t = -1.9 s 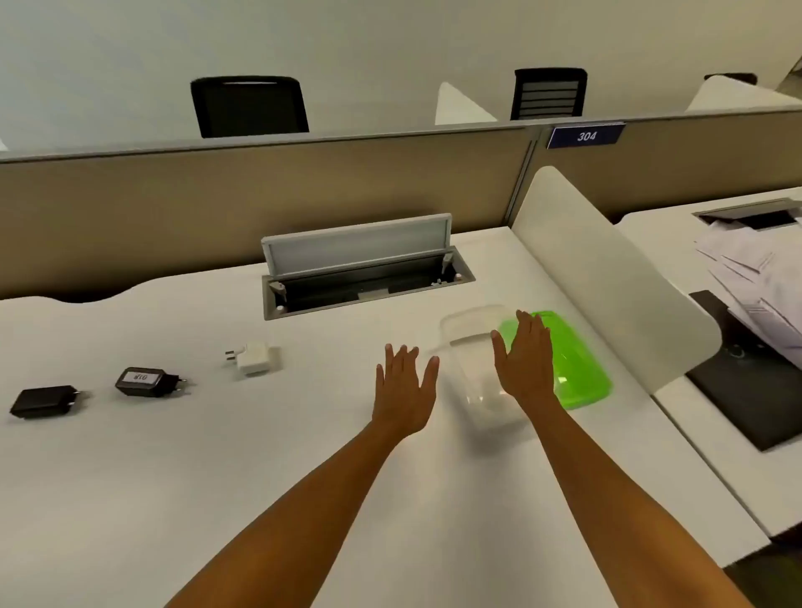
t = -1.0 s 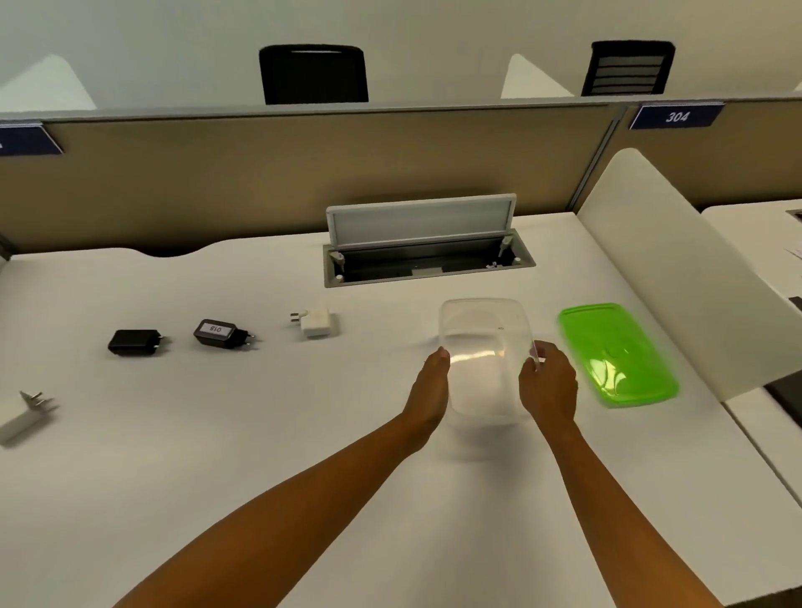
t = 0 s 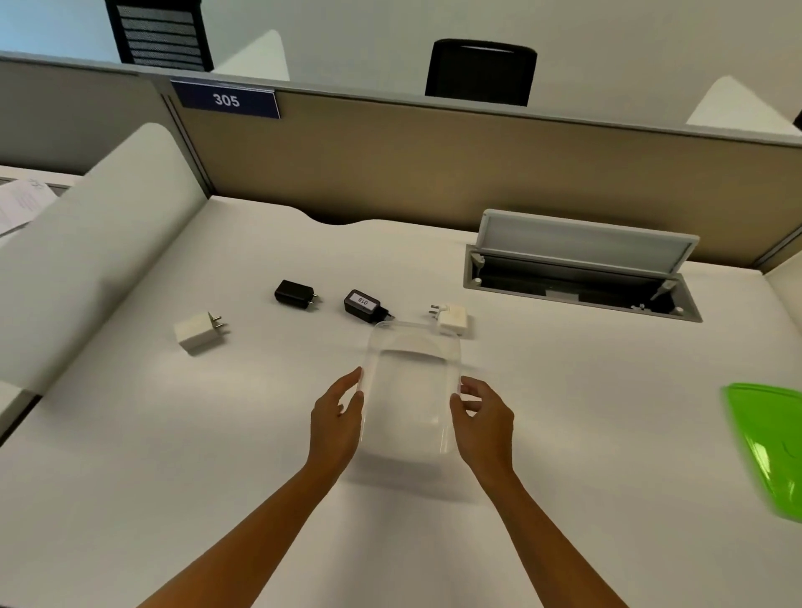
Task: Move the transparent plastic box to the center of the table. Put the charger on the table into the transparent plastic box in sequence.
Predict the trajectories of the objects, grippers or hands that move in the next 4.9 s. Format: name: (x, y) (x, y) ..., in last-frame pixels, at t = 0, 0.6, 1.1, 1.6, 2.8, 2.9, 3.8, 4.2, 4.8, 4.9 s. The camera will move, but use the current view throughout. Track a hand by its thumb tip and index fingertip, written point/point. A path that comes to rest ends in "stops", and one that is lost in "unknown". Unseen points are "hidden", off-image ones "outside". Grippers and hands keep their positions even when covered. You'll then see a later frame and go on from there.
black charger with white label: (366, 307) (366, 307) (364, 319) (359, 316) (414, 444) (414, 444) (405, 445) stops
white square charger: (452, 318) (452, 320) (452, 319) (474, 335) (514, 388) (510, 387) (408, 412) (414, 415) stops
left hand: (357, 392)/(358, 370) (352, 320)/(361, 285) (355, 308)/(346, 287) (353, 320)/(353, 303) (405, 467)/(414, 433) (408, 468)/(414, 433) (399, 463)/(363, 375) (370, 426)/(346, 370) (213, 336)/(193, 312) (220, 346)/(198, 321)
right hand: (458, 391)/(463, 378) (456, 332)/(461, 306) (443, 332)/(453, 303) (465, 352)/(479, 322) (504, 405)/(523, 380) (499, 400)/(517, 379) (419, 417)/(412, 398) (415, 384)/(411, 369) (446, 364)/(440, 358) (447, 364)/(440, 359)

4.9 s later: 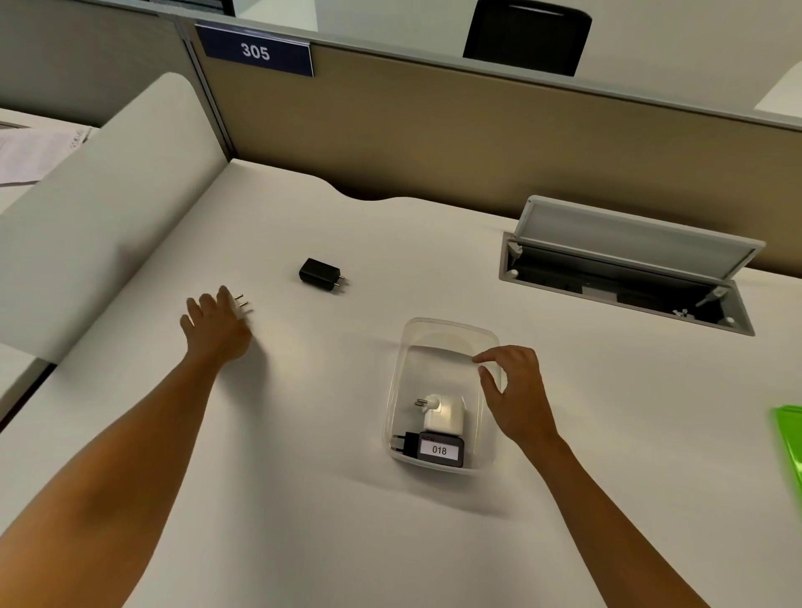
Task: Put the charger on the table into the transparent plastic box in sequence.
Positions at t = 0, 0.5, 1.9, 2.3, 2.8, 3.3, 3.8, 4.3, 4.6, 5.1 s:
white block charger: (232, 308) (288, 343) (457, 376) (454, 384) stops
plain black charger: (320, 273) (320, 273) (320, 273) (320, 273) (320, 273) (334, 299) (339, 330) (355, 354) (373, 341) (457, 348)
left hand: (241, 325)/(218, 298) (269, 364)/(282, 312) (457, 392)/(453, 357) (457, 384)/(463, 354) (347, 322)/(337, 287) (350, 298)/(322, 263) (326, 352)/(352, 318) (355, 368)/(345, 351) (379, 352)/(364, 336) (446, 361)/(452, 332)
right hand: (486, 366)/(478, 360) (491, 371)/(481, 366) (535, 428)/(533, 411) (537, 420)/(538, 402) (539, 394)/(545, 375) stops

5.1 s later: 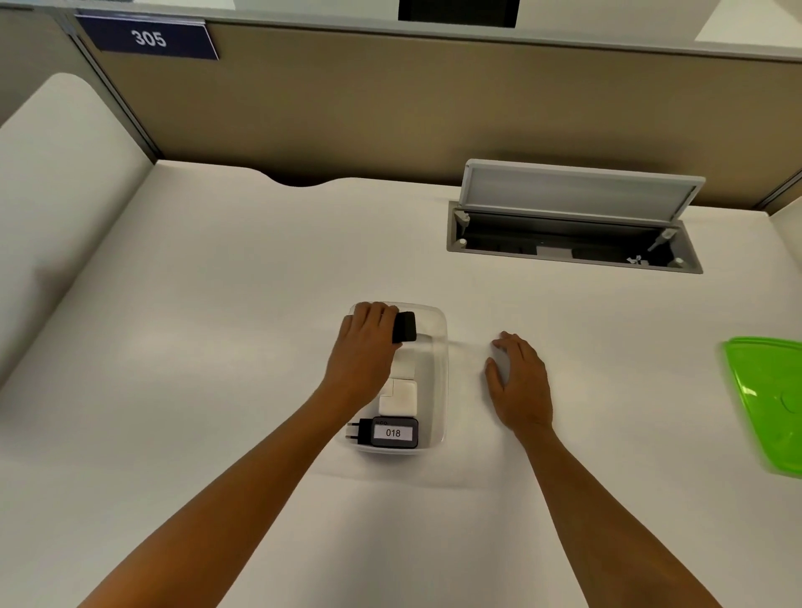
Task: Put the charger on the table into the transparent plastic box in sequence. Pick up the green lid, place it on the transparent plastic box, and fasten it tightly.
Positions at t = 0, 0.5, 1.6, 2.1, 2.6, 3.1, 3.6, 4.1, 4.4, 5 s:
green plastic lid: (769, 401) (769, 401) (769, 401) (773, 400) (682, 385) (514, 292) (419, 357) (397, 364) stops
left hand: (390, 342)/(393, 312) (378, 366)/(399, 329) (491, 374)/(494, 342) (504, 363)/(513, 335) (436, 359)/(440, 334) (349, 368)/(344, 343) (325, 364)/(341, 349) (344, 368)/(343, 351) (337, 366)/(335, 352) (333, 368)/(333, 401)
right hand: (492, 362)/(497, 343) (490, 361)/(497, 343) (629, 405)/(646, 384) (726, 415)/(731, 401) (662, 402)/(649, 374) (591, 311)/(602, 288) (473, 371)/(473, 354) (444, 377)/(453, 352) (433, 375)/(451, 349) (438, 378)/(447, 352)

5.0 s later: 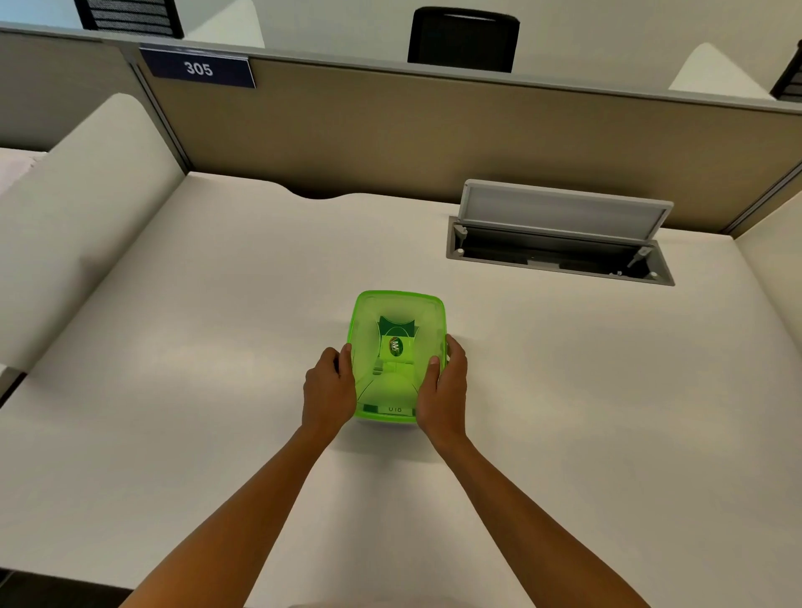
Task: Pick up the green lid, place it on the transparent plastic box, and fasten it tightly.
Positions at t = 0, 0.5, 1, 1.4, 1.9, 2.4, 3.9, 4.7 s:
transparent plastic box: (396, 360) (394, 358) (395, 358) (394, 359) (399, 359) (426, 353) (435, 350) (433, 351)
green plastic lid: (396, 356) (393, 353) (394, 351) (394, 352) (399, 353) (427, 347) (436, 344) (436, 345)
left hand: (344, 346)/(343, 375) (361, 297)/(351, 324) (362, 285)/(354, 317) (362, 286)/(355, 318) (357, 290)/(351, 323) (354, 344)/(355, 378) (377, 311)/(376, 327) (381, 316)/(368, 312)
right hand: (437, 358)/(445, 337) (440, 302)/(440, 309) (451, 290)/(441, 314) (452, 289)/(443, 311) (451, 296)/(452, 321) (499, 323)/(495, 339) (494, 327)/(495, 338) (490, 330)/(494, 335)

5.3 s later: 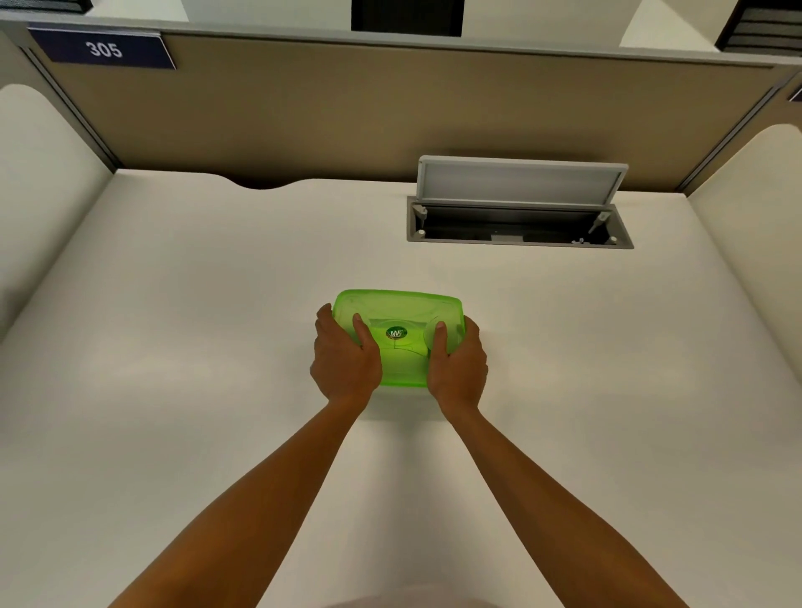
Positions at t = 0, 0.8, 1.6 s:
transparent plastic box: (397, 345) (407, 284) (405, 253)
green plastic lid: (397, 337) (406, 278) (405, 248)
left hand: (354, 317)/(332, 308) (340, 272)/(355, 273) (348, 238)/(357, 243)
right hand: (445, 324)/(463, 319) (473, 268)/(465, 265) (464, 236)/(459, 243)

